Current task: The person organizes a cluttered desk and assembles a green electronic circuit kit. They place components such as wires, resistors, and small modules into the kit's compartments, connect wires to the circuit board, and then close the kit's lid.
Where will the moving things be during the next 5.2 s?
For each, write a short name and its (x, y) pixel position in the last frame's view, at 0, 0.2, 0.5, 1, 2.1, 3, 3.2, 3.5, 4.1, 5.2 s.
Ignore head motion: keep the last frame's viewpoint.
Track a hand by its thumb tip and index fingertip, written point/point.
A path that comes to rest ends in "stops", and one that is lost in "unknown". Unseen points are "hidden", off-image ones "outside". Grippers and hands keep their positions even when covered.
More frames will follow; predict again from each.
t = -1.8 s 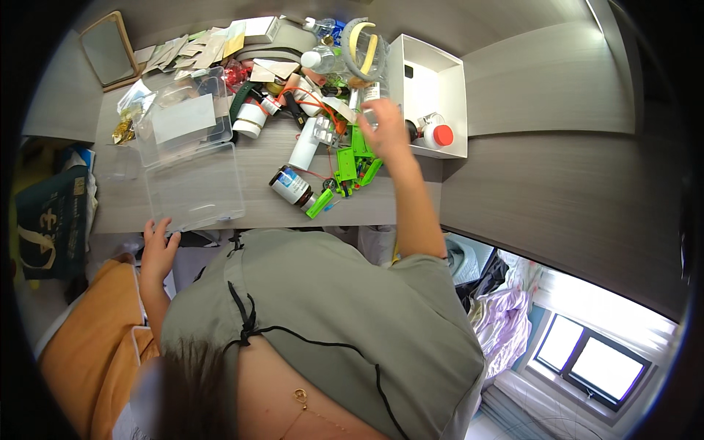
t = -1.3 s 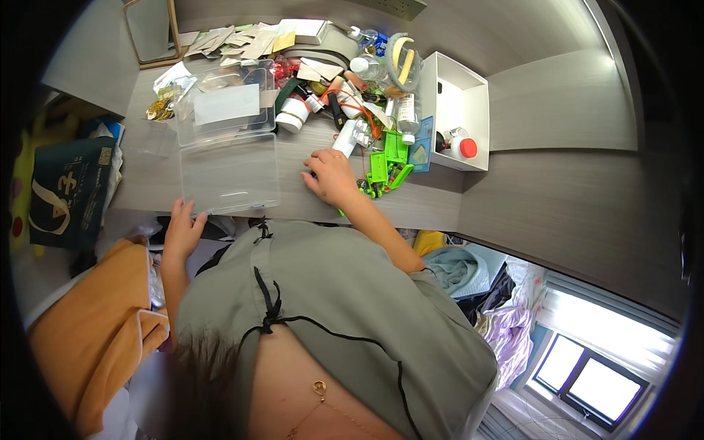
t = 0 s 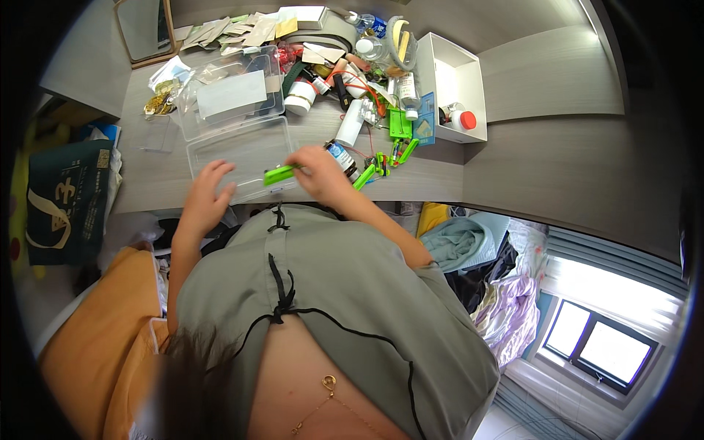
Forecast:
dark bottle with blue-white label: (341, 158) (341, 158) (332, 157) (400, 130) hidden (476, 128) stops
green circuit module: (279, 174) (264, 181) (274, 181) (273, 185) (274, 190) (287, 179) (277, 178) (274, 181) (285, 175) (303, 187)
green circuit module with red terminals: hidden hidden hidden hidden hidden (333, 155) (273, 164) (269, 159) (279, 154) (284, 163)
left hand: (230, 189)/(231, 169) (258, 190)/(261, 173) (268, 194)/(271, 175) (269, 194)/(272, 180) (270, 196)/(271, 186) (281, 188)/(278, 168) (273, 186)/(268, 172) (262, 186)/(259, 174) (273, 181)/(273, 172) (282, 194)/(281, 190)
right hand: (297, 170)/(293, 162) (279, 181)/(274, 173) (326, 175)/(334, 151) (391, 147)/(416, 126) (467, 124)/(477, 114) (332, 159)/(336, 145) (281, 164)/(274, 158) (277, 167)/(275, 162) (329, 175)/(326, 167) (382, 167)/(387, 159)

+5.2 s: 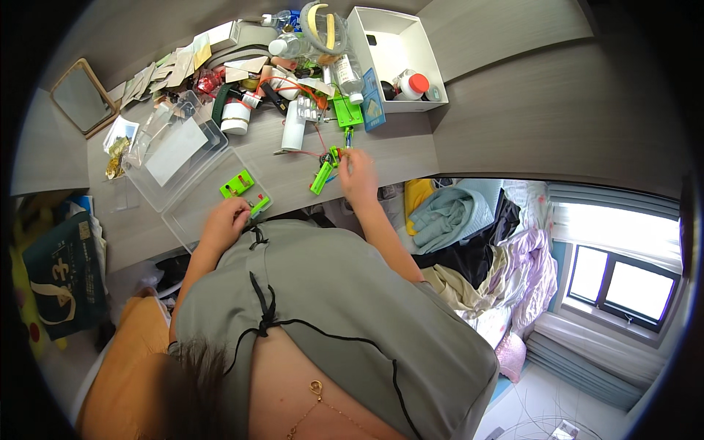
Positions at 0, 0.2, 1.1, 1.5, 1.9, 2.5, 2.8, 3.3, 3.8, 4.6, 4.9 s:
green circuit module: (260, 206) (261, 204) (230, 207) stops
green circuit module with red terminals: (236, 184) (236, 184) (240, 193) (210, 198) stops
wide green circuit board: (348, 111) (347, 112) (342, 107) (235, 173) (221, 182) (231, 170) (228, 164) (219, 165) stops
narrow green module with metal coil: (349, 137) (349, 137) (349, 137) (349, 137) (349, 137) (353, 134) (355, 132) (313, 158) (254, 201) (251, 191) (251, 191)
small green circuit module: (334, 156) (334, 156) (334, 156) (334, 156) (334, 156) (334, 156) (334, 156) (334, 156) (334, 156) (271, 167) (243, 192)
left hand: (248, 214)/(247, 211) (250, 215)/(249, 210) (234, 210)/(232, 194) (210, 196)/(209, 184) (221, 194)/(217, 181) (226, 190)/(231, 176) (224, 184)/(229, 168) (221, 211)/(222, 203) (247, 218)/(250, 205) (243, 206)/(245, 193) (228, 209)/(229, 195)
right hand: (341, 161)/(344, 152) (350, 128)/(362, 118) (349, 120)/(350, 114) (255, 165)/(254, 160) (246, 182)/(239, 173) (330, 146)/(336, 136) (350, 138)/(359, 132) (263, 198)/(258, 192) (298, 164)/(296, 155) (276, 170)/(267, 159) (250, 189)/(242, 186)

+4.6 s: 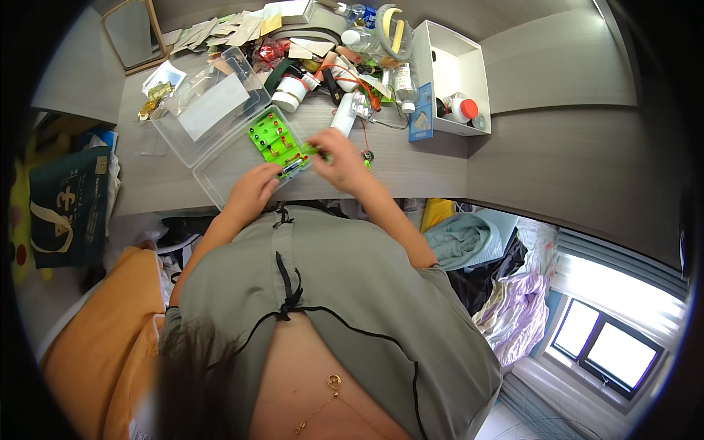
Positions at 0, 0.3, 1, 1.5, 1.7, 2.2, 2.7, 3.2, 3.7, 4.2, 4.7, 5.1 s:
small green circuit module: (316, 151) (279, 168) hidden hidden hidden hidden (277, 174) stops
long green circuit module: (360, 172) (360, 172) (355, 177) (349, 151) (291, 165) (263, 185) (262, 185) (263, 195) stops
small round compass: (367, 156) (367, 156) (367, 156) (367, 156) (367, 156) (367, 156) (373, 145) (266, 172) (254, 175) (262, 172) stops
small blue stick: hidden hidden hidden hidden (373, 173) (373, 173) (373, 173) (373, 173) (373, 173) (363, 163) hidden hidden
left hand: (275, 182)/(279, 170) (258, 182)/(261, 168) (289, 187)/(292, 160) (283, 179)/(285, 151) (255, 168)/(254, 152) (257, 191)/(255, 177) (258, 193)/(255, 185) (253, 195)/(251, 185) (249, 195)/(248, 176) (258, 190)/(259, 170) (240, 188)/(238, 165) (254, 198)/(252, 181)
right hand: (318, 156)/(312, 142) (285, 167)/(278, 163) (362, 181)/(355, 165) (357, 157)/(353, 141) (308, 161)/(298, 146) (282, 184)/(274, 169) (364, 152)/(375, 141) (276, 183)/(269, 164) (307, 165)/(309, 153) (363, 170)/(364, 162) (251, 187)/(242, 183) (333, 127)/(351, 109)

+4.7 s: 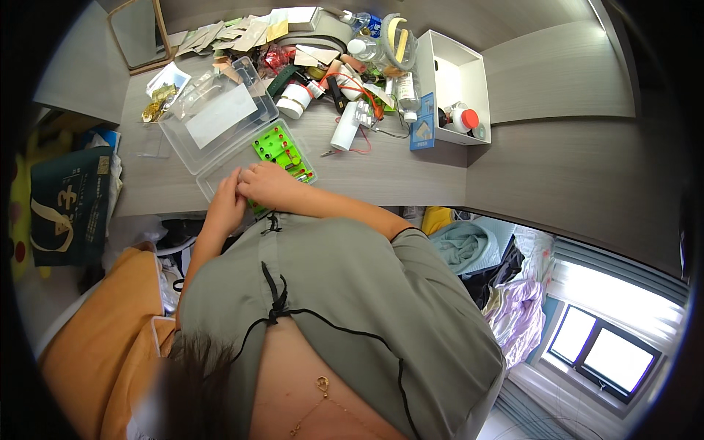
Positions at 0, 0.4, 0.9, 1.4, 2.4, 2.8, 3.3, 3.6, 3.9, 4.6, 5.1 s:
white bottle with gold pump: (347, 126) (344, 124) (346, 134) (477, 88) (451, 102) stops
thin red wire: (360, 152) (360, 152) (360, 152) (360, 152) (355, 153) (344, 138) (236, 170) (231, 182) stops
looped red wire: hidden hidden hidden (341, 135) (341, 135) (341, 135) (341, 135) (334, 136) (322, 132) (248, 169) (248, 169)
orange cord: (363, 91) (363, 91) (363, 91) (363, 91) (363, 91) (363, 91) (363, 91) (363, 91) (363, 91) (346, 97) (366, 84)
left hand: (243, 193)/(241, 171) (256, 204)/(255, 186) (257, 202)/(255, 185) (255, 201)/(253, 184) (254, 201)/(251, 185) (251, 201)/(248, 178) (220, 184)/(219, 164) (232, 189)/(230, 170) (246, 194)/(248, 177) (256, 202)/(259, 190) (258, 200)/(262, 190)
right hand: (254, 193)/(245, 189) (336, 134)/(354, 117) (343, 126)/(366, 109) (475, 84)/(499, 82) (379, 137)/(379, 125) (358, 145)/(355, 140) (280, 178)/(276, 170) (347, 146)/(349, 142) (330, 145)/(332, 142) (341, 117)/(343, 105) (376, 83)/(374, 80)

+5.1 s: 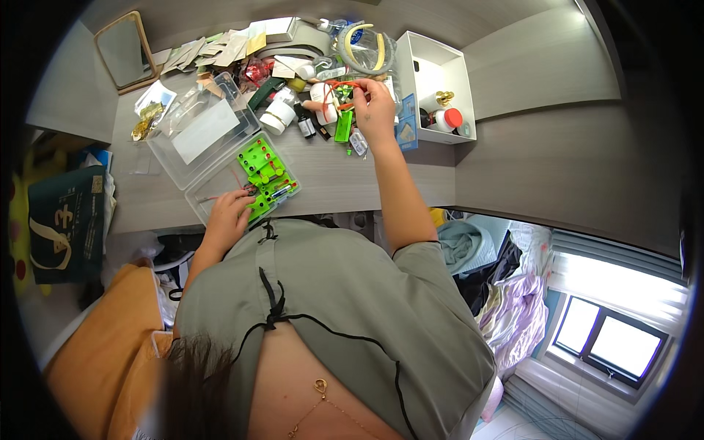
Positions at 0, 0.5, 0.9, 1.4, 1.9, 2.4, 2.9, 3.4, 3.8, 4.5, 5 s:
orange cord: (344, 90) (377, 84) (458, 68) (440, 69) (426, 70) stops
small dark bottle with white label: (306, 125) (306, 125) (306, 125) (306, 125) (296, 123) (406, 107) (421, 82) hidden hidden hidden hidden
white pill bottle: (324, 103) (324, 103) (324, 103) (324, 103) (324, 103) (324, 103) (324, 103) (324, 103) (319, 102) (485, 91) (447, 95)
left hand: (248, 210)/(251, 201) (259, 198)/(265, 189) (261, 198)/(267, 188) (260, 204)/(263, 191) (258, 211)/(260, 198) (241, 215)/(246, 202) unknown
right hand: (357, 89)/(355, 86) (396, 93)/(393, 89) (482, 75)/(482, 67) (412, 71)/(411, 63) (286, 146)/(293, 128) (385, 109)/(400, 98) (419, 91)/(417, 82) (421, 94)/(419, 80) (317, 114)/(317, 100) (474, 92)/(486, 80) (446, 94)/(436, 87)

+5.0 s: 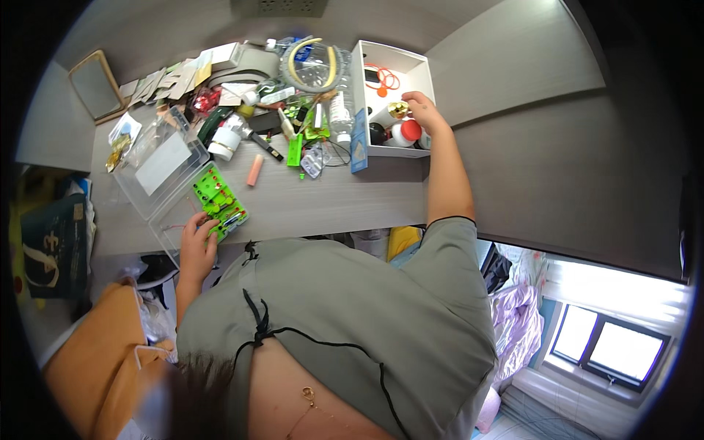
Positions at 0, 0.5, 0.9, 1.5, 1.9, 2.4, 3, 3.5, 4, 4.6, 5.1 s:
white pill bottle: (410, 103) (382, 105) stops
black cosmetic tube: (267, 147) (267, 147) (261, 139) (434, 117) (424, 124) stops
peach cosmetic tube: (255, 170) (255, 170) (255, 170) (255, 170) (255, 170) (252, 180) (372, 68) hidden hidden hidden hidden
green battery holder module: (295, 151) (295, 151) (295, 151) (295, 151) (295, 151) (295, 151) (295, 151) (295, 151) (295, 157) (317, 159) (211, 200)
left hand: (214, 236)/(215, 224) (211, 244)/(211, 231) (210, 239)/(211, 226) (200, 237)/(202, 224) (202, 236)/(203, 223) (202, 239)/(202, 227) (197, 242)/(198, 229) (196, 246)/(196, 233) (202, 234)/(203, 224) (190, 243)/(191, 233) (180, 240)/(176, 224)
right hand: (408, 103)/(399, 96) (399, 100)/(399, 91) (274, 153)/(272, 145) (443, 118)/(444, 115) (429, 113)/(429, 110) (262, 175)/(254, 171) (379, 84)/(377, 78) (382, 115)/(378, 110) (293, 144)/(302, 130) (320, 159)/(325, 150) (216, 196)/(214, 183)

